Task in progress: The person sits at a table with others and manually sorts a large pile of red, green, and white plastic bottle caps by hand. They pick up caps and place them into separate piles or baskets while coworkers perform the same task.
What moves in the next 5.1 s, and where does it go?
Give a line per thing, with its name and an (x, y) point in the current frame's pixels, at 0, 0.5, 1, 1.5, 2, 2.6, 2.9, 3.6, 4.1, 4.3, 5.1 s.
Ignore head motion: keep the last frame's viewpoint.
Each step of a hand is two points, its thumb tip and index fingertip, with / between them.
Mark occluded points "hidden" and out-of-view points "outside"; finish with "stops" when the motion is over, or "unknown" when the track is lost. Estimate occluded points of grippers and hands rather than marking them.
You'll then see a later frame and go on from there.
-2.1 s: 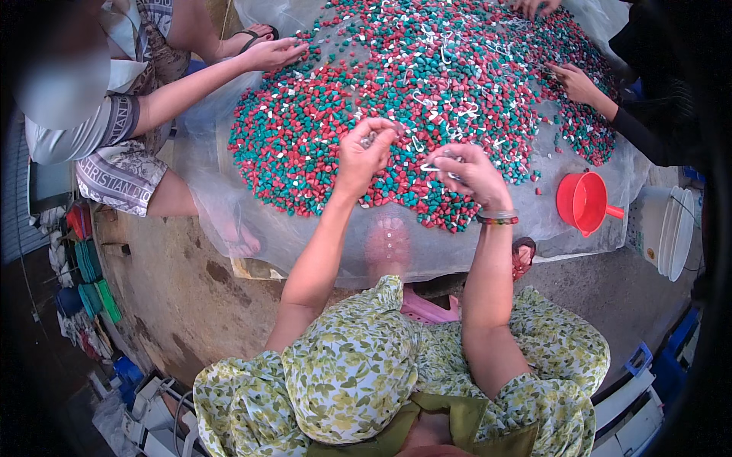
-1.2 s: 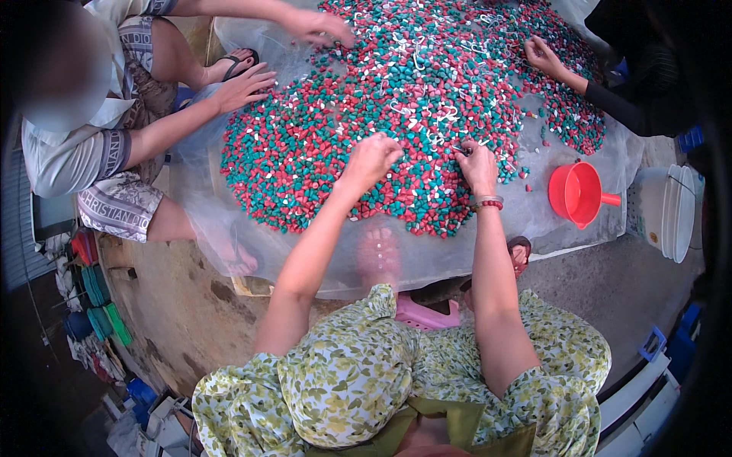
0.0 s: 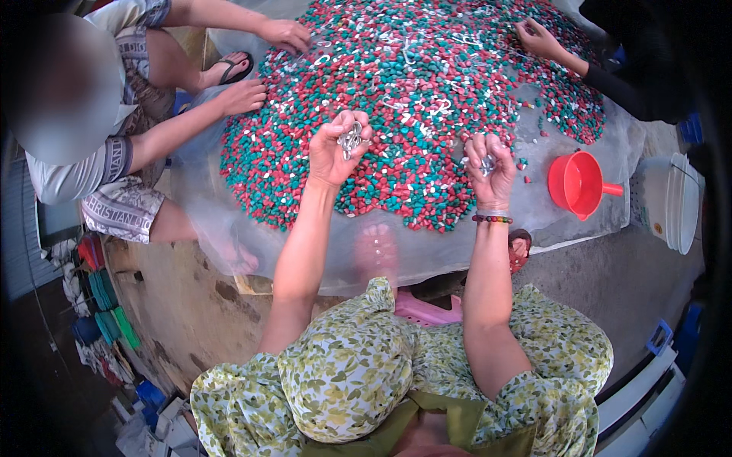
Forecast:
bunch of small metal hooks: (350, 139) (349, 154) (348, 166) (347, 178) (343, 172) (338, 164) (330, 164) (315, 164) (354, 156) (373, 91) hidden
bunch of small metal hooks: (487, 163) hidden hidden hidden hidden hidden (428, 144) (419, 160) (412, 171) hidden hidden
left hand: (338, 122)/(347, 124) (368, 145)/(360, 142) (381, 158)/(379, 163) (355, 146)/(362, 163) (382, 165)/(373, 163) (333, 135)/(340, 157) (392, 163)/(383, 157) (304, 139)/(315, 148) (342, 126)/(370, 132) (411, 158)/(407, 155) (359, 152)/(358, 133)
right hand: (498, 141)/(493, 155) (440, 113)/(452, 117) (408, 160)/(408, 148) (416, 165)/(417, 153) (418, 151)/(420, 133) (407, 156)/(411, 150) (426, 134)/(421, 136) (397, 189)/(393, 183) (420, 155)/(407, 152) (418, 154)/(403, 146) outside

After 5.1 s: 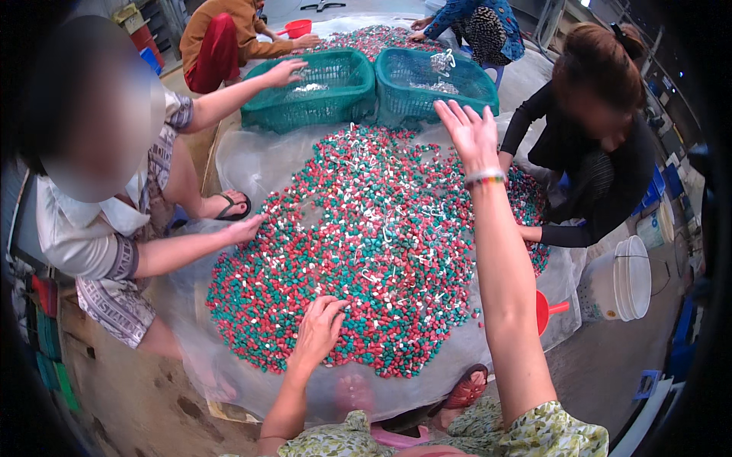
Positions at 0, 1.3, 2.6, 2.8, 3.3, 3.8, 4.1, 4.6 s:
left hand: (343, 316)/(344, 301) (343, 305)/(347, 289) (358, 325)/(369, 299) (362, 317)/(364, 312) (360, 307)/(366, 307) (365, 314)/(363, 308) (350, 324)/(348, 314) (369, 301)/(373, 294)
right hand: (486, 108)/(464, 105) (444, 306)/(448, 297) (400, 310)/(393, 298) (404, 303)/(395, 299) (378, 318)/(389, 318) (444, 302)/(439, 296) (433, 302)/(429, 307) (400, 316)/(402, 319)

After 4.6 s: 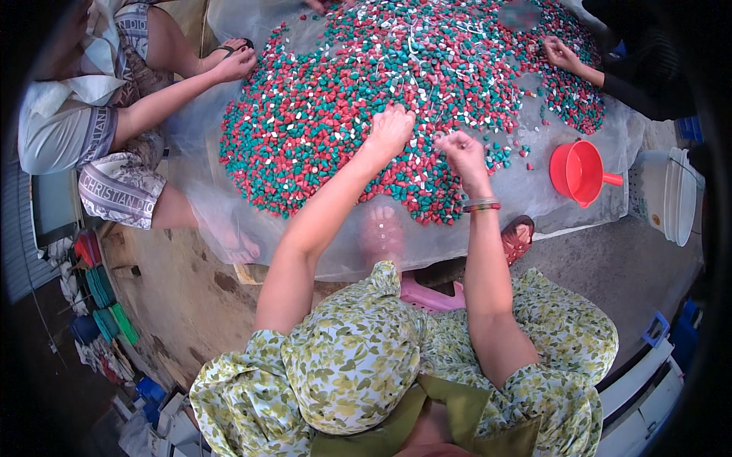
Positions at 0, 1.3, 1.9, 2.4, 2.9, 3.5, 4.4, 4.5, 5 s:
bunch of small metal hooks: hidden hidden hidden (503, 149) (516, 148) (504, 143) (487, 136) stops
left hand: (403, 126)/(408, 117) (393, 147)/(389, 142) (377, 135)/(382, 137) (412, 136)/(409, 130) (440, 120)/(428, 114) (387, 134)/(387, 141) (394, 119)/(389, 125) (389, 116)/(391, 124) (376, 97)/(383, 113)
right hand: (440, 142)/(442, 146) (448, 144)/(442, 136) (425, 143)/(429, 145) (497, 119)/(496, 122) (536, 130)/(520, 141) (448, 121)/(455, 107) (489, 106)/(484, 127) (487, 107)/(476, 121) (425, 142)/(425, 133)

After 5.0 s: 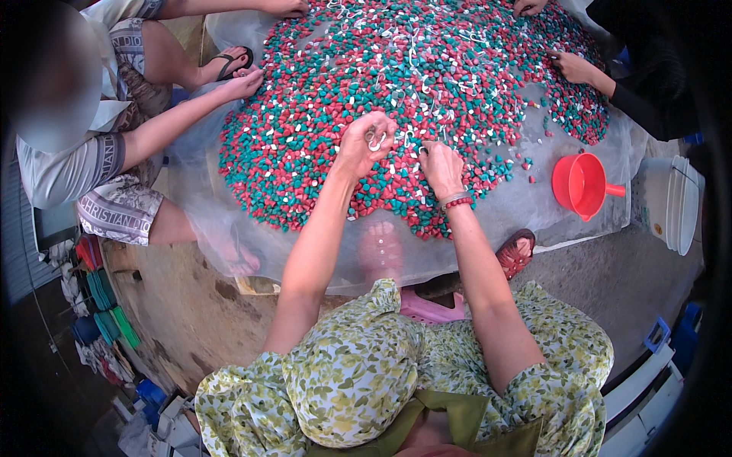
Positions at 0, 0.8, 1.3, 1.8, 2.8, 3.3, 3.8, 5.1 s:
bunch of small metal hooks: (483, 149) (479, 148) (466, 137) (453, 128) hidden hidden hidden (416, 147)
left hand: (374, 111)/(381, 128) (386, 109)/(387, 131) (357, 100)/(367, 126) (365, 119)/(373, 114) (405, 132)/(406, 138) (405, 146)/(401, 143) (398, 152)/(401, 145) (393, 148)/(394, 134)
right hand: (425, 154)/(424, 144) (482, 132)/(484, 138) (433, 143)/(440, 137) (438, 134)/(442, 129) (424, 131)/(423, 122) (420, 135)/(419, 123) (423, 127)/(423, 108) (433, 123)/(416, 113)

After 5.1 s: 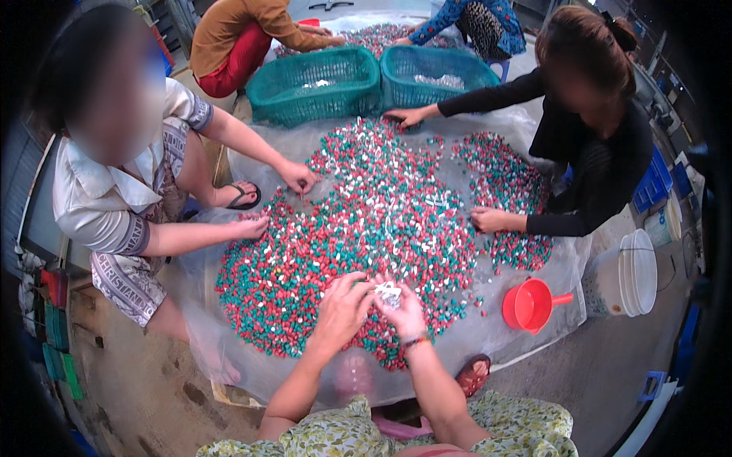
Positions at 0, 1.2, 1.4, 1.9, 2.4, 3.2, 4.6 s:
left hand: (372, 297)/(374, 286) (399, 284)/(419, 259) (400, 292)/(409, 272) (363, 289)/(370, 287) (353, 285)/(357, 276) (372, 297)/(373, 286) (374, 287)/(373, 285)
right hand: (404, 275)/(390, 267) (436, 279)/(453, 258) (419, 291)/(419, 270) (405, 280)/(396, 279) (419, 289)/(413, 283) (410, 298)/(414, 301) (445, 285)/(434, 275)

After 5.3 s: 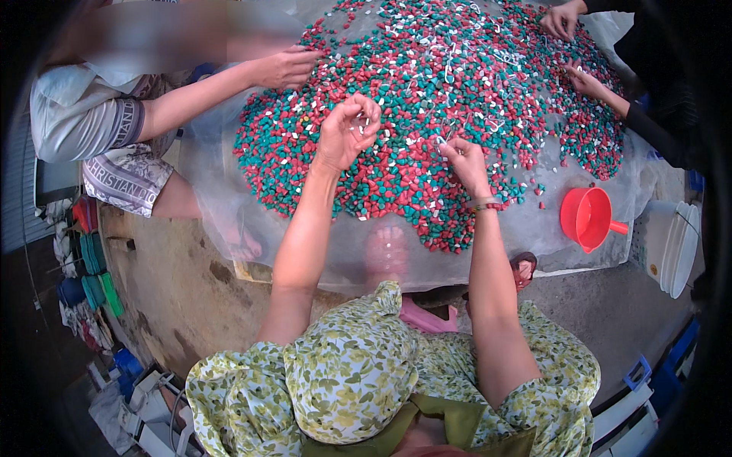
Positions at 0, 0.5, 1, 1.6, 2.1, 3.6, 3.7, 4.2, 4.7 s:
bunch of small metal hooks: hidden hidden (467, 179) (501, 187) hidden (512, 174) (505, 175) hidden hidden
bunch of small metal hooks: (359, 123) hidden hidden hidden hidden (433, 121) (431, 121) (418, 119) (397, 122)
left hand: (362, 102)/(373, 112) (394, 129)/(391, 115) (392, 109)/(393, 109) (424, 116)/(427, 118) (430, 145)/(428, 140) (445, 114)/(457, 111) (458, 120)/(461, 116) (440, 107)/(443, 109) (397, 105)/(408, 104)
right hand: (443, 148)/(446, 152) (454, 145)/(450, 146) (473, 160)/(462, 154) (513, 158)/(498, 145) (479, 159)/(486, 152) (525, 163)/(521, 154) (516, 165)/(511, 150) (501, 124)/(508, 125) (451, 137)/(447, 133)

